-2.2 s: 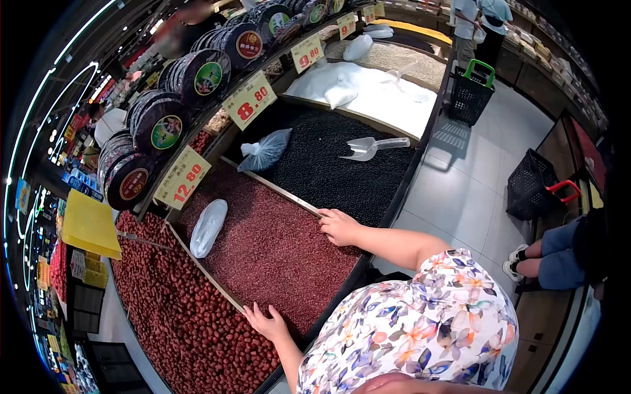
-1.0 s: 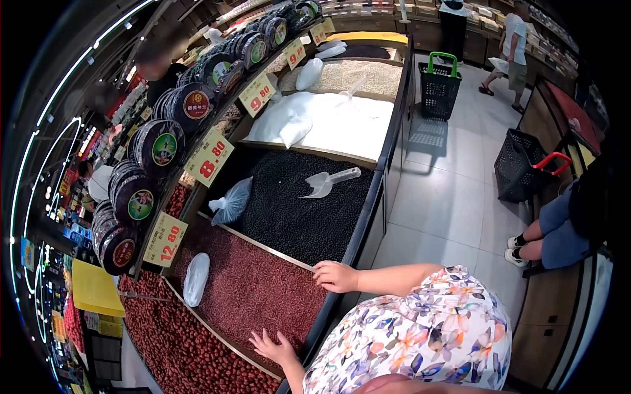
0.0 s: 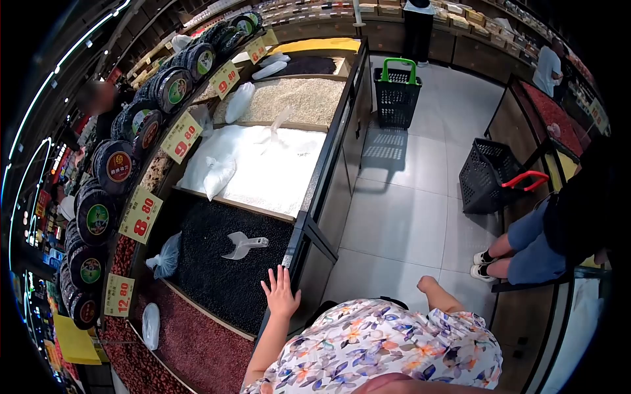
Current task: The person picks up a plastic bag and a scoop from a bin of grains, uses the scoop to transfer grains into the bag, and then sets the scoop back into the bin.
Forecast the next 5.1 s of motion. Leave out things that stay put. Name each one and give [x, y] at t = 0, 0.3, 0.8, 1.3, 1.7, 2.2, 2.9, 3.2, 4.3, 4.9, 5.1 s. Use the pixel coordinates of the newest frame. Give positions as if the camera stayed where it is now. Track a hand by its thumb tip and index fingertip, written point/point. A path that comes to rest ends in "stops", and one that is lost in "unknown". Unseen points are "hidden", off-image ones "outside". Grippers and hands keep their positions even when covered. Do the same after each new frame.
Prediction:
left hand: [298, 292]/[285, 270] [299, 292]/[284, 267] [317, 215]/[301, 196] [327, 196]/[316, 173] [326, 198]/[316, 174] [323, 195]/[315, 176] [319, 188]/[306, 180] [311, 191]/[293, 182] [302, 184]/[285, 183] stops
right hand: [418, 284]/[420, 286] [397, 293]/[399, 293] [417, 264]/[420, 264] [384, 216]/[385, 215] [420, 229]/[422, 229] [407, 217]/[410, 215] [377, 175]/[377, 175] [364, 130]/[364, 129] [336, 88]/[334, 80] [337, 89]/[335, 81] [339, 86]/[340, 77]

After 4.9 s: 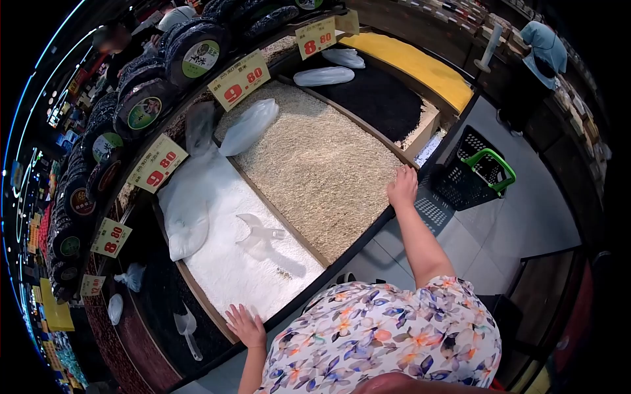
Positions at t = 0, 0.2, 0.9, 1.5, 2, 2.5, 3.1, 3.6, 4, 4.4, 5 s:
left hand: [256, 318]/[240, 306] [256, 317]/[239, 306] [215, 360]/[217, 371] [209, 365]/[225, 360] stops
right hand: [394, 183]/[399, 168] [399, 181]/[409, 166] [414, 168]/[429, 173] [421, 170]/[432, 179] [418, 176]/[426, 175] [420, 177]/[423, 174] [418, 179]/[422, 174] [418, 175]/[423, 174] [417, 173]/[423, 174] stops

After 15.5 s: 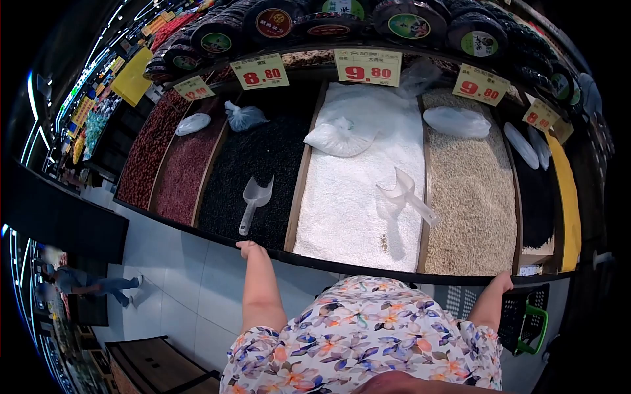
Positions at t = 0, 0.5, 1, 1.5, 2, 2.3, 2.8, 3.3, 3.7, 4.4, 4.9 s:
clear plastic scoop: [405, 192] [405, 192] [405, 192] [405, 192] [405, 192] [405, 192] [405, 192] [405, 192] [405, 192] [408, 198] [371, 157]
left hand: [237, 245]/[250, 249] [237, 244]/[251, 250] [237, 245]/[251, 250] [239, 239]/[249, 248] [302, 246]/[301, 244] [330, 151]/[328, 146] [347, 134]/[344, 123] [342, 135]/[338, 129] [352, 140]/[349, 128] [392, 205]/[390, 197] [356, 165]/[365, 170]

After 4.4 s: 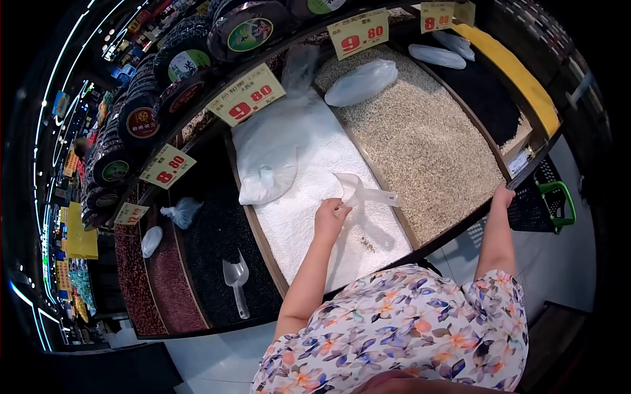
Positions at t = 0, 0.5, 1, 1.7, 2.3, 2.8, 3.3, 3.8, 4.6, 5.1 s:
clear plastic scoop: [359, 193] [296, 188] [305, 203] [380, 220] [482, 176] [504, 145] [478, 134] [475, 131] [472, 131] [471, 171]
empty translucent plastic bag: [361, 83] [361, 83] [361, 83] [361, 83] [361, 83] [361, 83] [363, 83] [369, 92] [435, 187] [429, 198]
left hand: [348, 210]/[342, 204] [289, 204]/[300, 201] [318, 225]/[319, 220] [378, 245]/[375, 240] [467, 204]/[472, 184] [341, 95]/[344, 113] [339, 84]/[340, 104] [352, 105]/[348, 105] [414, 193]/[405, 184] [414, 188]/[410, 182]
right hand: [504, 180]/[510, 194] [503, 180]/[509, 193] [503, 181]/[509, 193] [468, 183]/[485, 166] [489, 188]/[481, 157] [506, 150]/[508, 135] [464, 132]/[472, 116] [464, 132]/[469, 115] [482, 133]/[477, 115] [490, 169]/[473, 149]

